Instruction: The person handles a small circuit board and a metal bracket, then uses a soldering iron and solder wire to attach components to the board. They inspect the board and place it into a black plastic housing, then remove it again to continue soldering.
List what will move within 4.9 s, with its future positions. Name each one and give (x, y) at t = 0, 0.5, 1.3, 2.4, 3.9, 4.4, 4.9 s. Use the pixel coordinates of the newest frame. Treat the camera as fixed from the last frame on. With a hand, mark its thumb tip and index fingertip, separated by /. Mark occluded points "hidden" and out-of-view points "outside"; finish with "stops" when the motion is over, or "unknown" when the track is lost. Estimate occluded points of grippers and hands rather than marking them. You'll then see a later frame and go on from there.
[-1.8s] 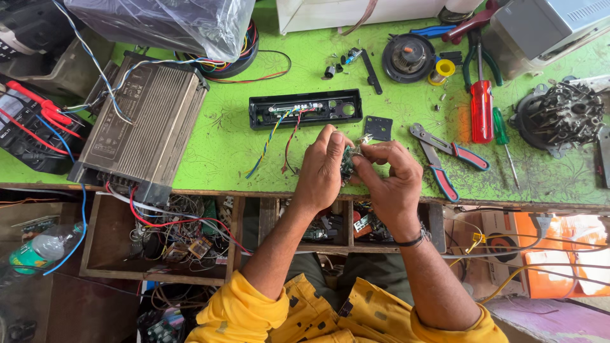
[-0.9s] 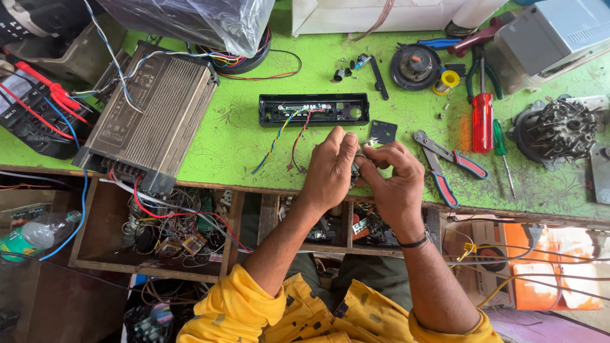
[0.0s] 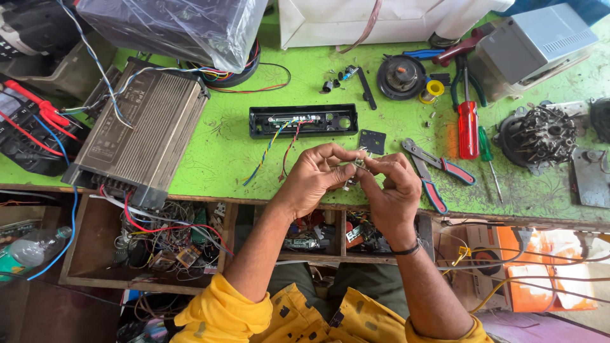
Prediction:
small green circuit board: (349, 174) (346, 173) (314, 149) (333, 150) (333, 153) stops
small silver potentiometer: (361, 152) (361, 152) (361, 152) (340, 143) stops
left hand: (352, 169)/(357, 158) (351, 168)/(355, 157) (328, 140)/(331, 134) (317, 133)/(341, 128) (315, 140)/(339, 135) stops
right hand: (360, 172)/(367, 163) (354, 173)/(362, 163) (387, 160)/(393, 149) (357, 167)/(357, 156) (346, 164)/(350, 151) stops

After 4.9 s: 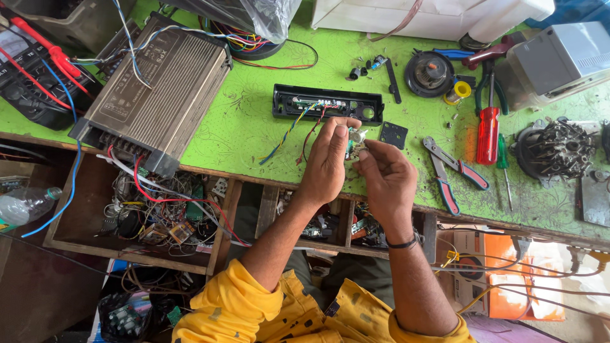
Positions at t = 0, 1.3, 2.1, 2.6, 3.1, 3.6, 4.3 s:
black square metal bracket: (394, 135) (394, 135) (394, 135) (394, 135) (394, 135) (394, 135) (388, 153)
left hand: (339, 127)/(357, 125) (346, 129)/(360, 127) (344, 140)/(359, 131) (349, 137)/(362, 137) (322, 119)/(355, 122) (367, 152)/(359, 129) (377, 163)/(367, 136)
right hand: (363, 154)/(365, 144) (357, 158)/(362, 149) (372, 157)/(381, 139) (367, 156)/(369, 145) (364, 171)/(396, 128) (391, 147)/(406, 124) (382, 157)/(385, 150)

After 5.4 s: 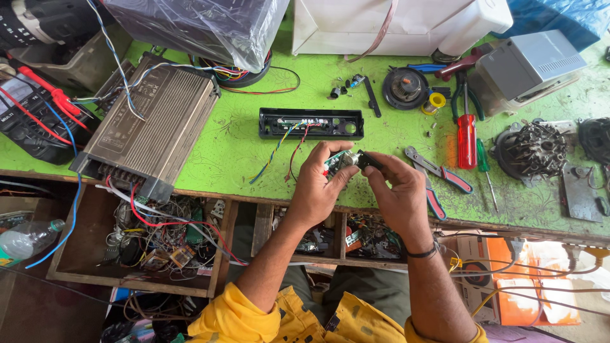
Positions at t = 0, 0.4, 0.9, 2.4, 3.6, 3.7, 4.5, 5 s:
left hand: (358, 168)/(350, 147) (357, 167)/(349, 146) (356, 169)/(349, 149) (352, 166)/(345, 146) (352, 175)/(350, 147) (354, 178)/(352, 148) (359, 181)/(349, 150) (352, 173)/(346, 154)
right hand: (369, 171)/(368, 155) (369, 172)/(365, 157) (364, 179)/(365, 162) (362, 173)/(359, 160) (367, 172)/(363, 162) (367, 172)/(363, 163) (363, 175)/(360, 163) (359, 184)/(357, 169)

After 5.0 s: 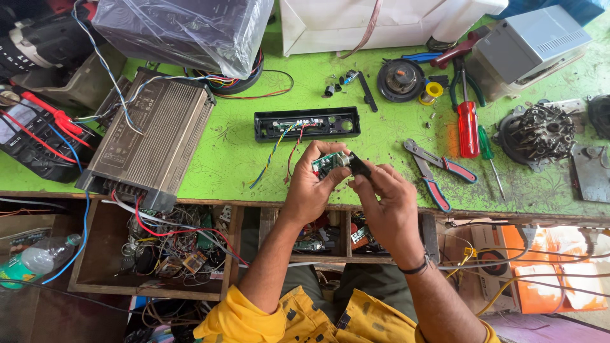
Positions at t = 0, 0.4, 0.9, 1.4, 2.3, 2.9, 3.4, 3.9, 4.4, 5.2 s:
small green circuit board: (329, 165) (332, 167) (335, 166) (330, 161) (342, 163) (354, 165) (344, 154) (354, 172) (355, 175) (358, 178)
black square metal bracket: (359, 166) (364, 168) (364, 168) (347, 143) (353, 137) (363, 142) (368, 155) (380, 170) (383, 176) (383, 180)
left hand: (352, 170)/(345, 151) (356, 172)/(348, 152) (357, 169)/(348, 152) (331, 149)/(338, 135) (334, 148)/(342, 139) (339, 155)/(337, 138) (350, 172)/(347, 138) (368, 199)/(364, 153) (362, 205)/(363, 158) (363, 199)/(366, 160)
right hand: (360, 180)/(357, 166) (361, 177)/(360, 167) (363, 180)/(358, 169) (349, 170)/(358, 149) (354, 154)/(357, 149) (368, 158)/(371, 144) (360, 180)/(381, 135) (377, 188)/(381, 160) (371, 197)/(378, 159) (373, 200)/(379, 165)

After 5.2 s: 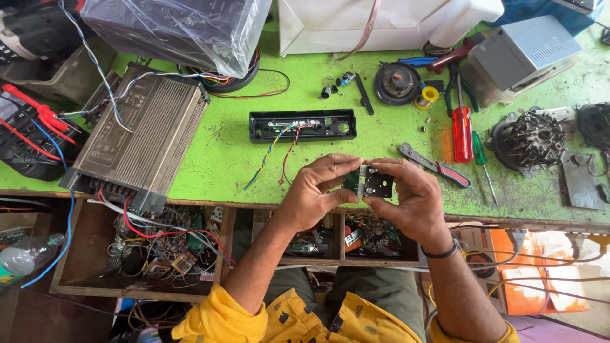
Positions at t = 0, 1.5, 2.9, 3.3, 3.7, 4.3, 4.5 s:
small green circuit board: (353, 181) (361, 169) (368, 176) stops
black square metal bracket: (378, 183) (365, 150) (373, 157) (370, 156) stops
left hand: (358, 202)/(361, 163) (351, 178)/(355, 152) (356, 181)/(362, 158) (358, 180)/(364, 156) (359, 180)/(365, 154) (353, 175)/(366, 151) (357, 176)/(365, 152)
right hand: (368, 203)/(374, 169) (369, 176)/(379, 155) (380, 182)/(389, 153) (378, 183)/(388, 156) (378, 180)/(383, 159) stops

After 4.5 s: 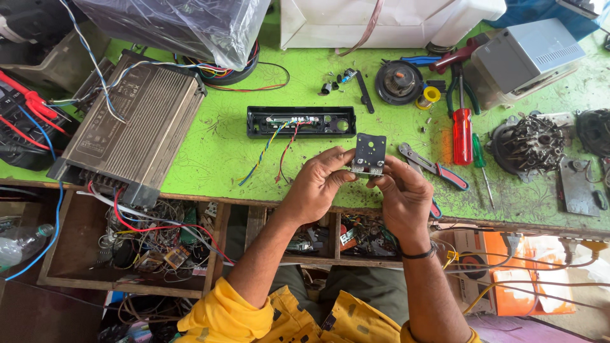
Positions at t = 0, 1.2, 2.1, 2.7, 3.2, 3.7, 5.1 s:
left hand: (355, 175)/(363, 151) (356, 178)/(361, 151) (353, 173)/(359, 155) (347, 170)/(351, 151) (348, 167)/(352, 147) stops
right hand: (378, 178)/(385, 158) (376, 175)/(380, 152) (375, 174)/(375, 163) (371, 173)/(370, 162) (372, 175)/(381, 155) (381, 172)/(387, 154) (379, 174)/(390, 155)

